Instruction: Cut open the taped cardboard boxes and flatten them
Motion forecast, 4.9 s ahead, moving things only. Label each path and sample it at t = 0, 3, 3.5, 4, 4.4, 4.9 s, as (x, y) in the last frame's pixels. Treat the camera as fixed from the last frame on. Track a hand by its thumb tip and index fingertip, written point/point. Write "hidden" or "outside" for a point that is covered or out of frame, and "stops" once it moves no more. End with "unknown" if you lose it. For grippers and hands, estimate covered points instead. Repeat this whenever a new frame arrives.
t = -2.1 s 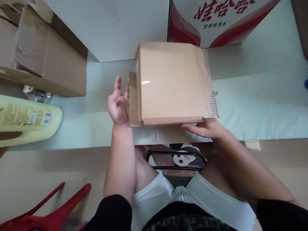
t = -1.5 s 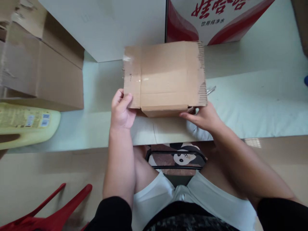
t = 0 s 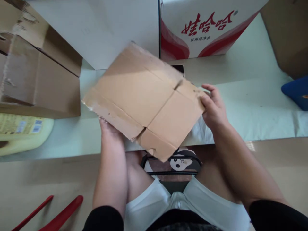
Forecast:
small brown cardboard box: (143, 101) (252, 39) stops
brown cardboard box with torn tape patches: (39, 80) (39, 80) (91, 81) (162, 112) (160, 115) (167, 115)
left hand: (103, 102)/(116, 104) (36, 128)/(58, 126) outside/(14, 146) (54, 105)/(99, 97) (121, 95)/(121, 91) (127, 99)/(133, 97)
right hand: (199, 97)/(198, 88) (45, 107)/(13, 99) (78, 107)/(83, 91) (173, 116)/(177, 97) (196, 124)/(178, 114) (196, 116)/(182, 106)

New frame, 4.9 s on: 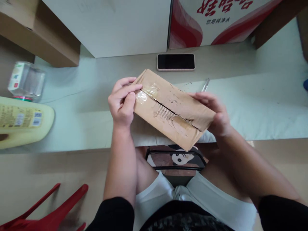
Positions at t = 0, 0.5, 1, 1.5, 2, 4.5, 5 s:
brown cardboard box with torn tape patches: (171, 109) (156, 62) (172, 78) (150, 106) (151, 105) (153, 106) (153, 106)
white utility knife: (205, 87) (205, 87) (205, 87) (205, 87) (201, 95) (220, 138) (214, 141)
right hand: (215, 112)/(197, 100) (197, 122)/(177, 99) (204, 114)/(196, 89) (187, 118)/(173, 107) (196, 106)/(198, 101) (207, 139)/(208, 134) (200, 141)/(196, 137)

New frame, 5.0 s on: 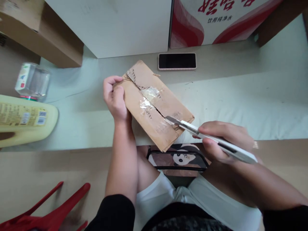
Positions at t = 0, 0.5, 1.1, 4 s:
brown cardboard box with torn tape patches: (154, 105) (154, 105) (154, 105) (165, 102)
white utility knife: (214, 140) (217, 141) (221, 143) (226, 87)

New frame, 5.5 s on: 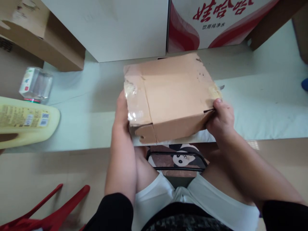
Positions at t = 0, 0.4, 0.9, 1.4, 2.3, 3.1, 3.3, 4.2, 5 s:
brown cardboard box with torn tape patches: (171, 98) (155, 86) (141, 81) outside outside outside outside hidden hidden
narrow brown cardboard box with taped seam: hidden hidden hidden hidden (47, 72) (47, 72) (47, 72) (12, 80) (147, 120)
right hand: (216, 99)/(208, 107) (207, 101)/(203, 104) (192, 115)/(191, 115) outside (294, 17)/(288, 18) unknown

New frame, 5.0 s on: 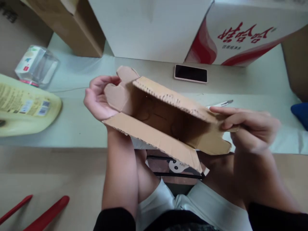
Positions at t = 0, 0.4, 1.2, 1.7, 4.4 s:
narrow brown cardboard box with taped seam: (161, 122) (164, 120) (176, 107) (176, 112) (196, 92)
left hand: (79, 88)/(101, 81) (93, 81)/(124, 83) (146, 84)/(161, 92) (160, 92)/(162, 88) (170, 85)/(176, 102)
right hand: (226, 125)/(223, 133) (238, 131)/(235, 141) (215, 130)/(245, 102) (218, 133)/(214, 117) (222, 120)/(219, 101)

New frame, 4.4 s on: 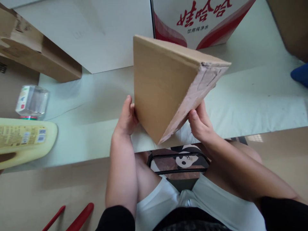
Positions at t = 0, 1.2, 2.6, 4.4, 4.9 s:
narrow brown cardboard box with taped seam: (173, 87) (151, 119) (151, 118) (156, 104) (156, 103)
white utility knife: (197, 95) (197, 95) (194, 94) hidden (197, 144)
right hand: (190, 113)/(187, 94) (178, 129)/(169, 121) (187, 109)/(189, 109) unknown

